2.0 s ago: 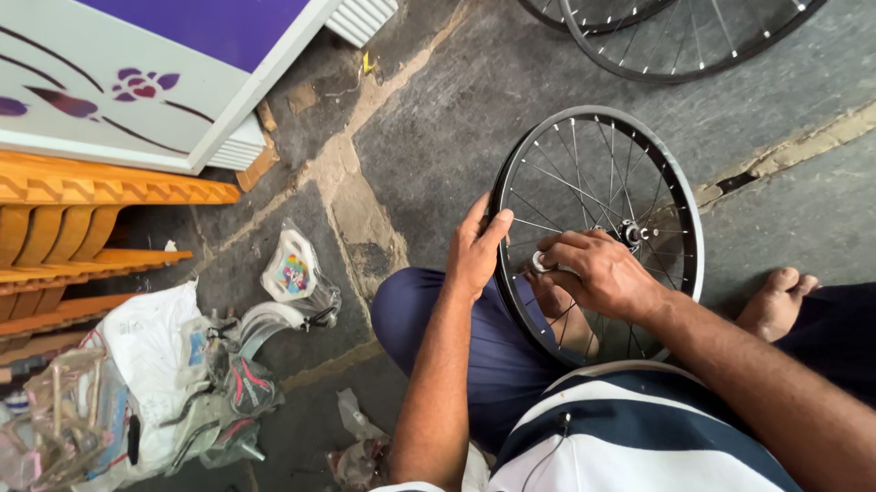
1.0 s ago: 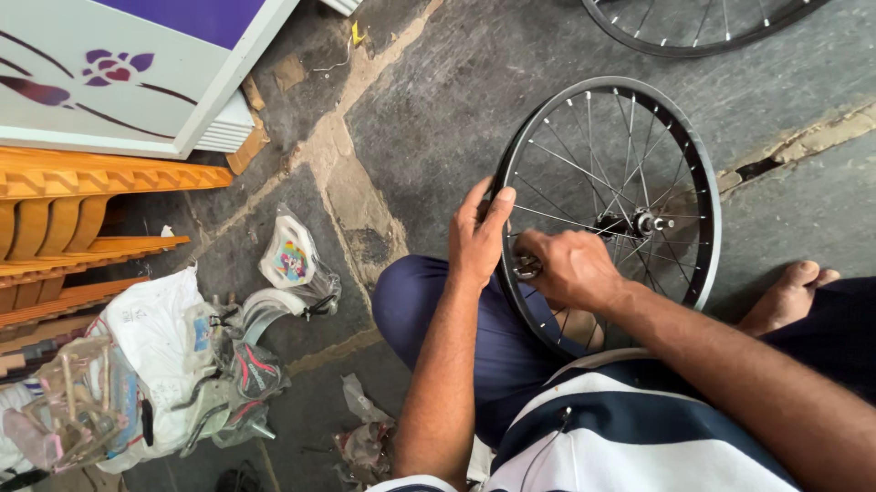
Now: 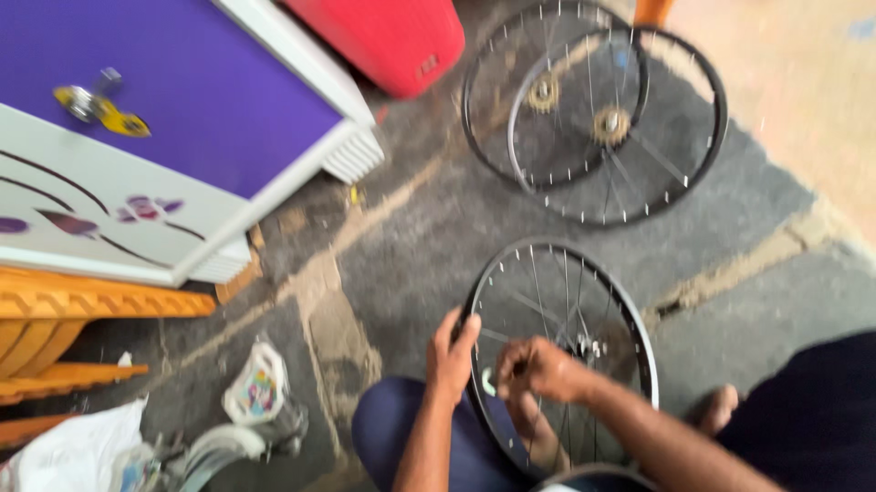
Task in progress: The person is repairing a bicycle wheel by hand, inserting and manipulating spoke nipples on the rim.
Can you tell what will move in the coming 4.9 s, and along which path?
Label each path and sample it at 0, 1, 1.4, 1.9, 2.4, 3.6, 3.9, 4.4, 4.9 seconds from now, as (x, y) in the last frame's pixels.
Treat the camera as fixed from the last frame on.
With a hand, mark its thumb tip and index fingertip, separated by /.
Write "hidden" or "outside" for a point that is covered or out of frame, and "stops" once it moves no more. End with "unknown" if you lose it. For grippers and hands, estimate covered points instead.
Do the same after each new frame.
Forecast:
black spoked bicycle wheel: (563, 358) (581, 264) (581, 267) (580, 266) (577, 262) (582, 264) stops
small round metal spoke wrench: (491, 381) (510, 296) (509, 300) (507, 299) (513, 298) (544, 285) (534, 280) (540, 273) (523, 301)
left hand: (476, 318)/(472, 309) (494, 235)/(492, 226) (494, 235)/(492, 229) (494, 237)/(492, 230) (493, 234)/(489, 225) (539, 203)/(524, 201) (519, 210)/(508, 216) (502, 259)/(493, 263) (502, 219)/(488, 214)
right hand: (507, 392)/(501, 380) (512, 317)/(508, 291) (511, 310)/(509, 301) (506, 320)/(498, 297) (509, 309)/(511, 288) (534, 293)/(539, 275) (534, 284)/(533, 274) (540, 286)/(544, 271) (522, 296)/(522, 304)

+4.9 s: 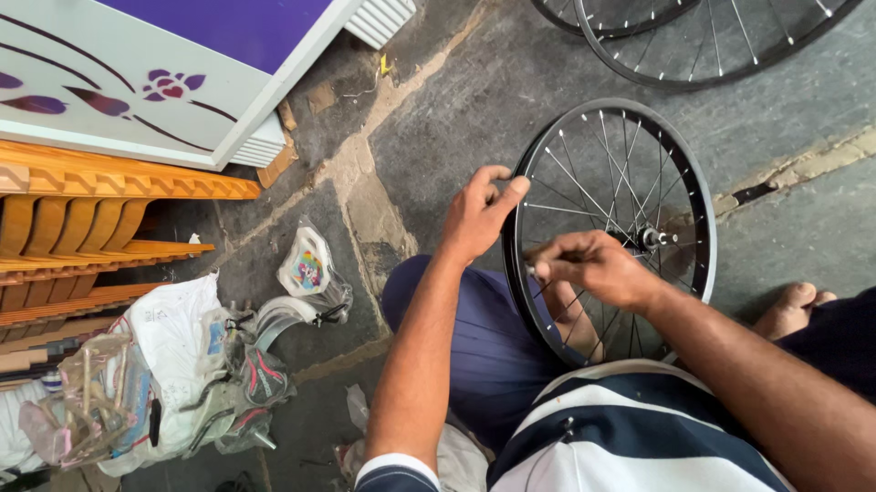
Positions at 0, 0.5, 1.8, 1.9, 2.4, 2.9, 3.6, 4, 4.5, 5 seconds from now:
black spoked bicycle wheel: (609, 235) (617, 232) (616, 231) (615, 231) (615, 232) (612, 231) (607, 236) (626, 228) stops
small round metal spoke wrench: (537, 271) (534, 267) (532, 267) (531, 267) (533, 266) (535, 269) (529, 268) (563, 241) (533, 260) (538, 265)
left hand: (521, 185)/(506, 179) (523, 180)/(516, 178) (522, 182)/(514, 178) (522, 183)/(515, 180) (526, 181)/(517, 178) (524, 180)/(516, 179) (538, 148)/(524, 145) (534, 198)/(520, 166) (525, 195)/(513, 175) (530, 199)/(518, 175)
right hand: (536, 266)/(536, 274) (541, 282)/(542, 267) (537, 276)/(535, 269) (537, 272)/(539, 262) (531, 281)/(531, 256) (531, 280)/(533, 263) (531, 287)/(536, 276) (566, 267)/(564, 249) (538, 269)/(535, 255) (536, 285)/(543, 255)

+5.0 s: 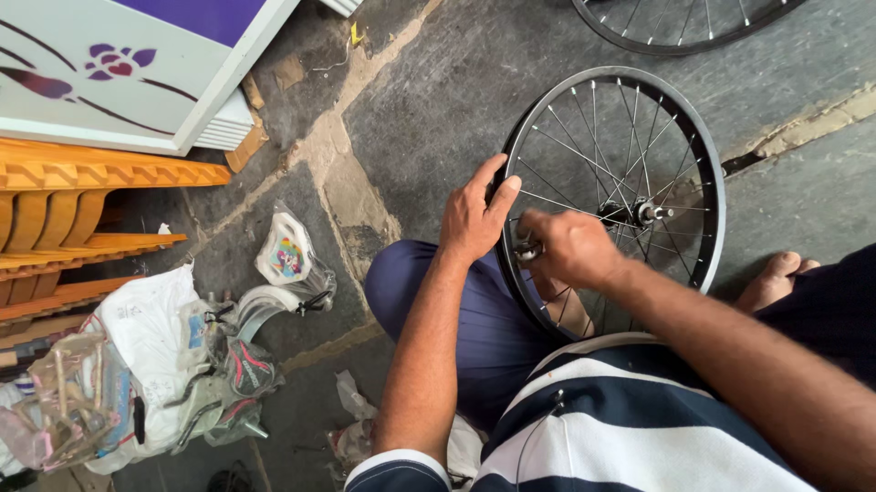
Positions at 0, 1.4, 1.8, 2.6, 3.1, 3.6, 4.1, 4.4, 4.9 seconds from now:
small round metal spoke wrench: (527, 247) (532, 249) (531, 250) (532, 246) (534, 245) (545, 295) (531, 251) stops
left hand: (516, 180)/(503, 155) (519, 178)/(505, 151) (519, 179)/(506, 153) (522, 179)/(506, 151) (533, 126)/(519, 111) (521, 196)/(503, 159) (511, 180)/(503, 161) stops
right hand: (526, 268)/(531, 237) (531, 265)/(538, 241) (528, 267)/(533, 234) (534, 262)/(538, 235) (526, 259)/(532, 240) (553, 304)/(544, 294) (540, 258)/(537, 245) stops

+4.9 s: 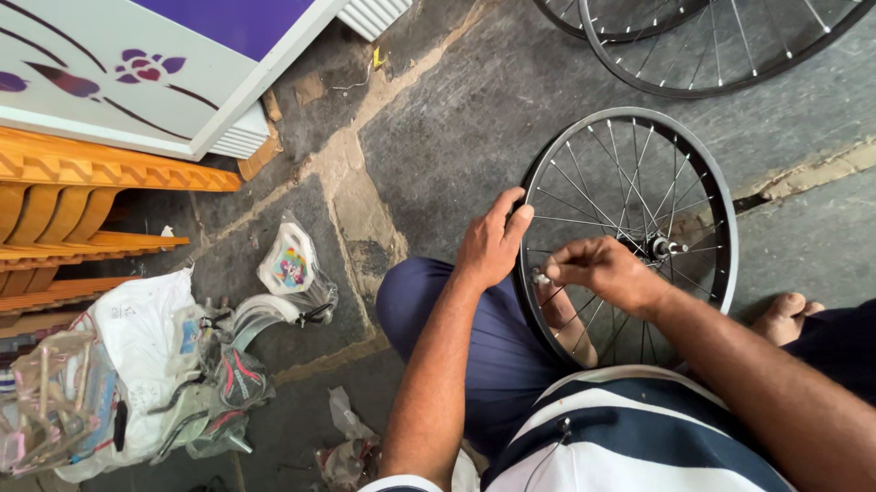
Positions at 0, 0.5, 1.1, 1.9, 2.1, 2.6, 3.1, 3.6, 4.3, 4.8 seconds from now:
black spoked bicycle wheel: (626, 243) (626, 246) (627, 250) (627, 250) (628, 255) (621, 262) (648, 220) (630, 231) stops
small round metal spoke wrench: (543, 279) (540, 284) (542, 285) (542, 283) (540, 286) (539, 287) (553, 248) (544, 275) stops
left hand: (528, 208)/(520, 190) (527, 213)/(520, 194) (529, 214)/(520, 194) (530, 215)/(521, 194) (530, 216)/(521, 196) (556, 163)/(549, 141) (547, 192)/(534, 167) (534, 208)/(523, 185) stops
right hand: (551, 278)/(543, 272) (541, 297)/(531, 271) (540, 298)/(541, 274) (542, 303)/(544, 277) (541, 301)/(534, 286) (537, 288)/(538, 281) (568, 262)/(561, 245) (543, 295)/(537, 256) (547, 296)/(542, 258) (544, 288)/(541, 268)

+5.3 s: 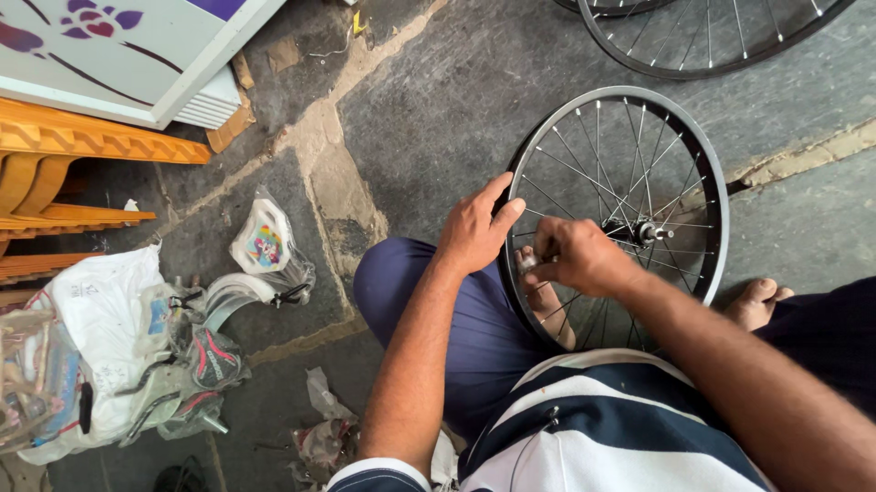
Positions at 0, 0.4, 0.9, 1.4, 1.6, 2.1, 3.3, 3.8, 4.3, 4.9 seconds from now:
left hand: (520, 201)/(507, 174) (518, 199)/(506, 174) (515, 193)/(509, 171) (541, 153)/(536, 126) (512, 198)/(500, 161) (508, 206)/(493, 171) (502, 197)/(496, 174) stops
right hand: (528, 276)/(531, 253) (525, 276)/(528, 256) (528, 284)/(523, 253) (534, 265)/(534, 260) (550, 269)/(545, 250) (527, 259)/(519, 257) (523, 288)/(515, 258) (522, 281)/(527, 261) stops

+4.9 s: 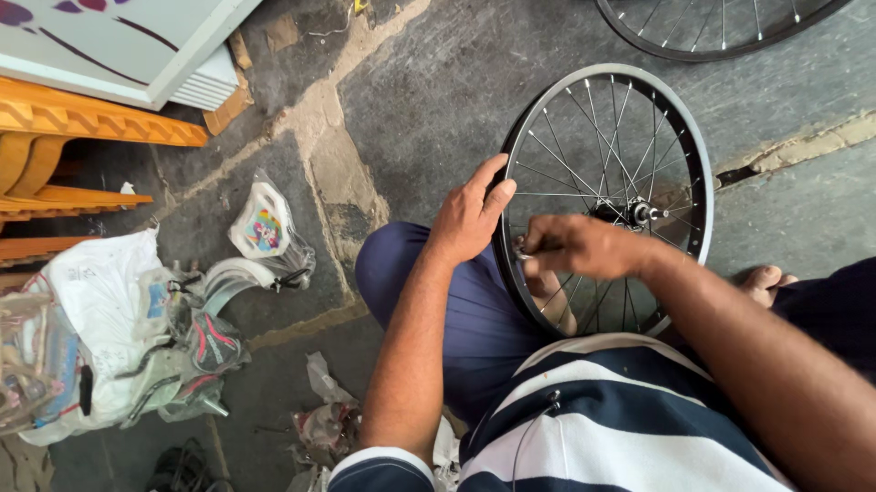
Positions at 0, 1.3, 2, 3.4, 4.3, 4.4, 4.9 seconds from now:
small round metal spoke wrench: (523, 247) (531, 255) (526, 257) stops
right hand: (525, 267)/(529, 256) (532, 272)/(523, 244) (527, 271)/(518, 246) (530, 282)/(524, 253) (536, 276)/(527, 247) (535, 280)/(521, 255) (535, 272)/(531, 237)

